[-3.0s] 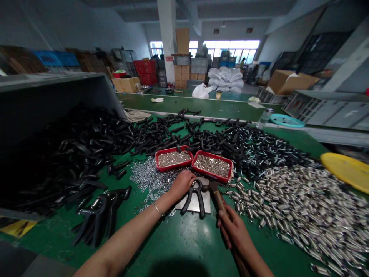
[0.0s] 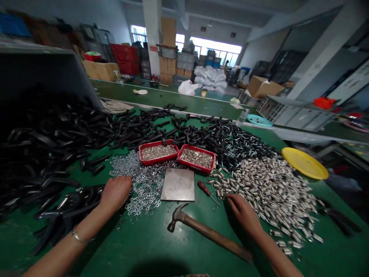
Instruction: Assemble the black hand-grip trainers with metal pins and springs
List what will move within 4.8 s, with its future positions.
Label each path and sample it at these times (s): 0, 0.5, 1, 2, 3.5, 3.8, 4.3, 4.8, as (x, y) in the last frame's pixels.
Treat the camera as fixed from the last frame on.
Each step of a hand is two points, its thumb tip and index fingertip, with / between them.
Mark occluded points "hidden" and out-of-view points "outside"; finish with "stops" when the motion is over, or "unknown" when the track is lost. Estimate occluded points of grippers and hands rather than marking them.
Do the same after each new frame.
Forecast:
metal coil spring: hidden (221, 171) (207, 177) (195, 194) (190, 187) (187, 187) (180, 180) (173, 172)
black T-shaped grip handle: hidden hidden hidden hidden hidden (148, 180) (183, 208) (173, 188)
left hand: (126, 182)/(128, 184) (155, 184)/(155, 180) (197, 182)/(196, 179) (192, 190)/(192, 189) unknown
right hand: (229, 200)/(224, 197) (221, 171)/(223, 172) (209, 175)/(208, 176) (195, 188)/(195, 193) (192, 182)/(196, 181) (191, 180)/(194, 180) (195, 185)/(195, 187) (198, 176)/(196, 176)

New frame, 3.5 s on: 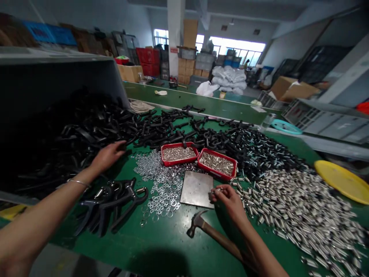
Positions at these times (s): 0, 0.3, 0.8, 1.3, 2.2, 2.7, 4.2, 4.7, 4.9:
metal coil spring: (213, 194) (209, 193) (202, 185) (195, 177) (203, 195) (193, 191) hidden hidden hidden
black T-shaped grip handle: hidden (172, 181) (207, 216) (196, 194) (196, 221) (198, 221) hidden hidden hidden
right hand: (216, 189)/(218, 189) (215, 187)/(216, 187) (219, 193)/(218, 194) (218, 182)/(215, 182) (210, 218)/(212, 215) (208, 219)/(204, 206) unknown

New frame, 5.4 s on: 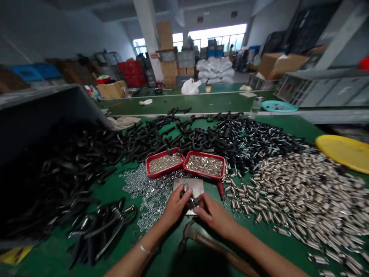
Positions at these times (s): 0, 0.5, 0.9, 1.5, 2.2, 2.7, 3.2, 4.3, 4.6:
claw hammer with wooden handle: (218, 249) (218, 249) (218, 249) (218, 249) (218, 253) (215, 256) (233, 237) (219, 204) (216, 203)
metal coil spring: (186, 188) (185, 190) (186, 189) (183, 190) (198, 189) stops
black T-shaped grip handle: (191, 202) (190, 205) (191, 202) (187, 209) (190, 196) (187, 192) (187, 192) (188, 197) (186, 196)
left hand: (192, 191)/(191, 196) (189, 190)/(189, 194) (190, 188)/(192, 190) (185, 189)/(187, 191) (199, 183)/(196, 181) (195, 165)/(197, 166) (196, 166)/(197, 167) (191, 203)/(189, 178) (192, 203)/(184, 185)
right hand: (196, 204)/(196, 212) (194, 200)/(194, 211) (196, 197)/(195, 211) (192, 200)/(195, 203) (216, 254)/(212, 249) (219, 270)/(217, 261) (229, 238)/(231, 239) (209, 201)/(213, 207) (206, 197)/(205, 194)

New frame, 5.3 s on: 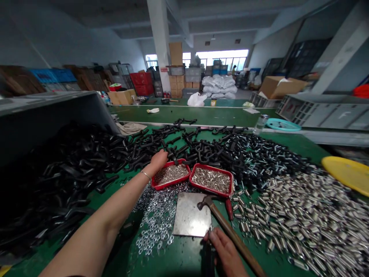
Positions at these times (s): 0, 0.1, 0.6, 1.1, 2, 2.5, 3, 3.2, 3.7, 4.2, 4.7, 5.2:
claw hammer with wooden handle: (231, 232) (231, 232) (231, 232) (231, 232) (231, 232) (231, 232) (233, 231) (235, 231) (293, 227) (297, 236) stops
metal coil spring: hidden hidden hidden (209, 222) (205, 209) (207, 212) (179, 207) (183, 204) (200, 207) stops
black T-shaped grip handle: (210, 252) (215, 254) (212, 246) (206, 240) (191, 237) (193, 222) (168, 228) (171, 227) (185, 212) (185, 212) (185, 212) (187, 214)
black hooked grip handle: (165, 151) (163, 147) (228, 230) (233, 212) (207, 237) (196, 233) (178, 229) (182, 225) (192, 221) stops
left hand: (167, 158)/(167, 157) (166, 155)/(166, 153) (209, 256)/(220, 260) (212, 244)/(210, 224) (202, 213)/(200, 221) (202, 226)/(193, 212) (181, 213)/(176, 209) (182, 211)/(177, 208) (198, 184)/(195, 186) (202, 174)/(202, 175) (199, 183)/(199, 184) (192, 206)/(192, 209)
right hand: (211, 233)/(205, 242) (213, 234)/(209, 246) (234, 199)/(226, 210) (241, 194)/(231, 204) (204, 216)/(205, 222) (198, 214)/(195, 217) (213, 220)/(209, 205) (225, 227)/(213, 208) (260, 201)/(255, 191) (210, 178)/(210, 179) (214, 179)/(215, 181) (216, 230)/(214, 229)

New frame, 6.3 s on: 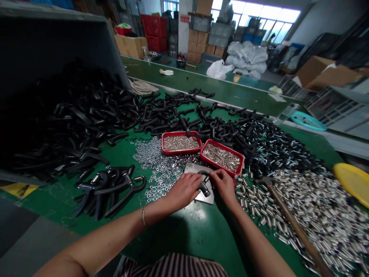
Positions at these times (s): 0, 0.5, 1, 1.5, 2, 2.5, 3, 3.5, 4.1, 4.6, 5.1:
claw hammer with wooden handle: (291, 219) (291, 219) (300, 219) (242, 204) (237, 204) (298, 217) (284, 218) stops
black T-shaped grip handle: (196, 184) (191, 183) (191, 182) (192, 182) (195, 190) (190, 187) (193, 191) stops
black hooked grip handle: (199, 185) (196, 188) (198, 186) (200, 185) (203, 186) stops
red-handled screwdriver: (234, 189) (234, 189) (234, 189) (234, 189) (234, 189) (234, 189) (236, 186) (219, 169) (215, 170) (214, 163) (218, 173)
left hand: (200, 191)/(205, 179) (208, 180)/(206, 174) (207, 182)/(208, 175) (208, 181)/(207, 176) (195, 192)/(194, 171) (191, 178)/(189, 162) (199, 186)/(198, 176) stops
right hand: (213, 172)/(213, 175) (234, 180)/(232, 174) (277, 196)/(280, 194) (225, 191)/(226, 197) (214, 191)/(217, 198) (279, 189)/(280, 190) (234, 187)/(239, 190) (216, 165)/(216, 168) (212, 167)/(213, 169) (214, 159)/(210, 161) (214, 172)/(215, 172)

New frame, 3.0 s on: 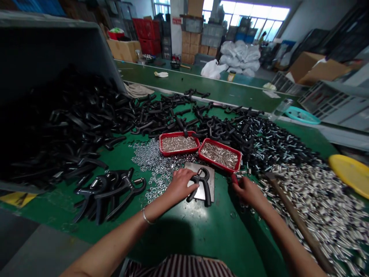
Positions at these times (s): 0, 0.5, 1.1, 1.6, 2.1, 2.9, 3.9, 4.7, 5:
red-handled screwdriver: (235, 182) (215, 163) (209, 162) (204, 156) (210, 165) (216, 178) hidden hidden hidden
left hand: (198, 184)/(198, 174) (196, 185)/(196, 176) (197, 185)/(196, 176) (197, 184)/(196, 175) (197, 184)/(196, 175) (198, 185)/(197, 174) (171, 140)/(172, 141) (166, 165)/(165, 164) (178, 171)/(177, 171)
right hand: (233, 183)/(238, 186) (214, 163)/(214, 165) (211, 165)/(212, 167) (212, 157)/(208, 159) (213, 169)/(213, 170) (217, 183)/(221, 185) (185, 141)/(185, 141) (205, 173)/(206, 174) (202, 179)/(201, 180)

